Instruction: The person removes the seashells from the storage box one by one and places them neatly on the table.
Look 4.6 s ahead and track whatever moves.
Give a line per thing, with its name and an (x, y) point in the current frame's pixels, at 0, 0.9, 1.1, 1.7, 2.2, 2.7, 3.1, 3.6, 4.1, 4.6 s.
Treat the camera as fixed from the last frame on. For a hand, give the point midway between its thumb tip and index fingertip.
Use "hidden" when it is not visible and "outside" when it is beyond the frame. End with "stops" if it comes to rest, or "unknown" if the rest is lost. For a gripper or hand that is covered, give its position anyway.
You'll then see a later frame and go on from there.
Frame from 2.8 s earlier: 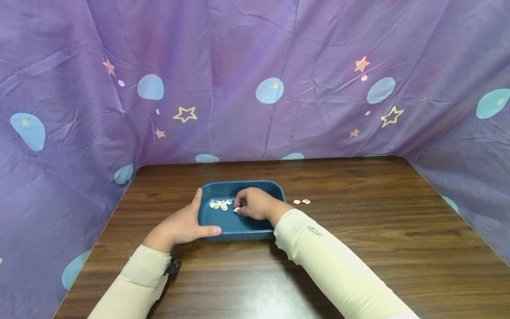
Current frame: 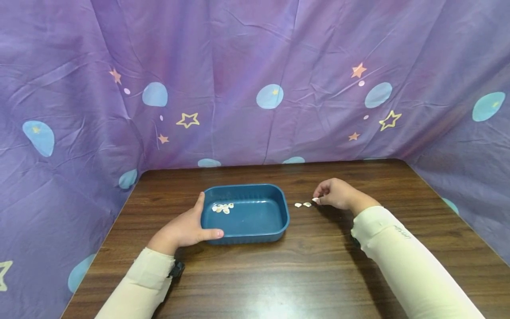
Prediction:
right hand: (321, 199) (321, 203) (321, 203) (299, 185) (266, 190) (248, 196) (237, 202) (231, 208) (233, 211) (233, 212)

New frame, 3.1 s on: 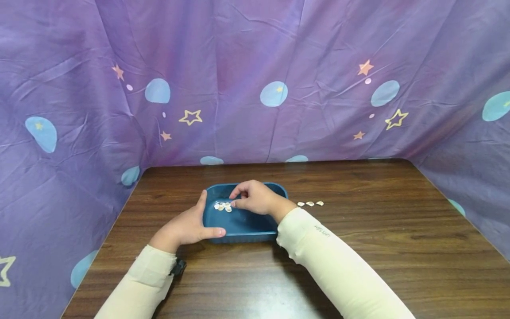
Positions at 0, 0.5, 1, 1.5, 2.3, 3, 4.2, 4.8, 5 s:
small white seashell: (228, 209) (228, 209) (228, 209) (229, 209) (234, 218) stops
right hand: (239, 201) (234, 207) (235, 210) (236, 211) (243, 217) stops

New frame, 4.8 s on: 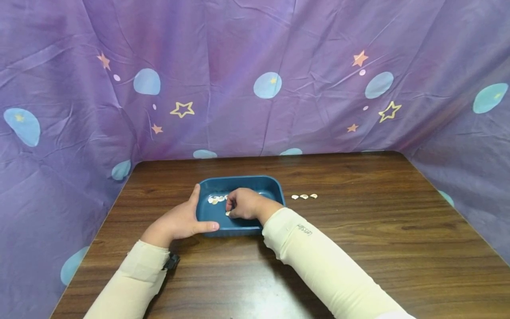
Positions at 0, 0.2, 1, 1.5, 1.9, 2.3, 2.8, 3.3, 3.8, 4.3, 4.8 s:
small white seashell: (228, 214) (227, 210) (231, 192) (267, 181) (284, 185) (293, 195) (297, 203) stops
right hand: (237, 213) (236, 210) (241, 194) (276, 182) (292, 187) (301, 195) (305, 203) (305, 203) (302, 187) (271, 177) (244, 185)

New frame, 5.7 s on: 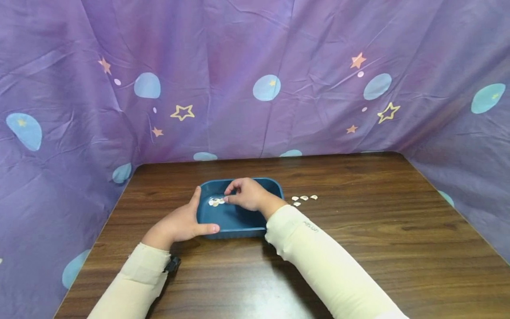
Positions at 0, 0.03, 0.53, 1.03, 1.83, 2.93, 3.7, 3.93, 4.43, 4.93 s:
small white seashell: (228, 200) (228, 200) (228, 200) (231, 206) (233, 210) (233, 211) (233, 210) (230, 206) (239, 191) (270, 180)
right hand: (233, 197) (233, 197) (234, 201) (239, 207) (241, 210) (242, 211) (241, 210) (239, 206) (247, 192) (277, 182)

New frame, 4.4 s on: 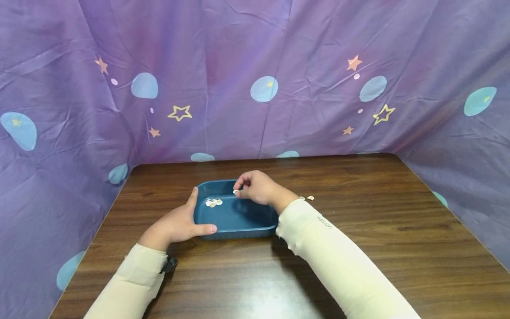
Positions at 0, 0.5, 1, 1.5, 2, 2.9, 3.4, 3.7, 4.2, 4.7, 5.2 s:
small white seashell: (237, 191) (268, 181) (297, 192) (303, 201) stops
right hand: (244, 193) (274, 183) (302, 192) (308, 200) (308, 203) (291, 181) (259, 184) (245, 189) (230, 198) (224, 199) (225, 201)

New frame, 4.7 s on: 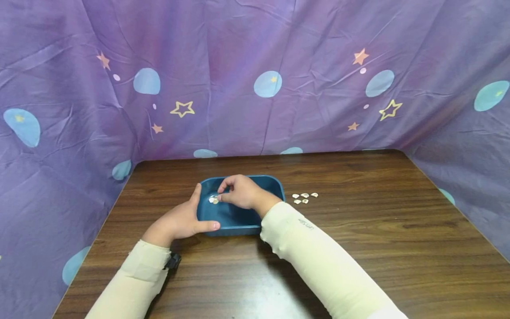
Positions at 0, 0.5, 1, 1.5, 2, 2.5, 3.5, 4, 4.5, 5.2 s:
small white seashell: (222, 199) (222, 199) (222, 198) (226, 205) (227, 208) (228, 209) (227, 209) (227, 210) (222, 200) (261, 182)
right hand: (227, 196) (228, 198) (228, 201) (234, 205) (236, 207) (236, 209) (236, 209) (235, 209) (232, 201) (269, 183)

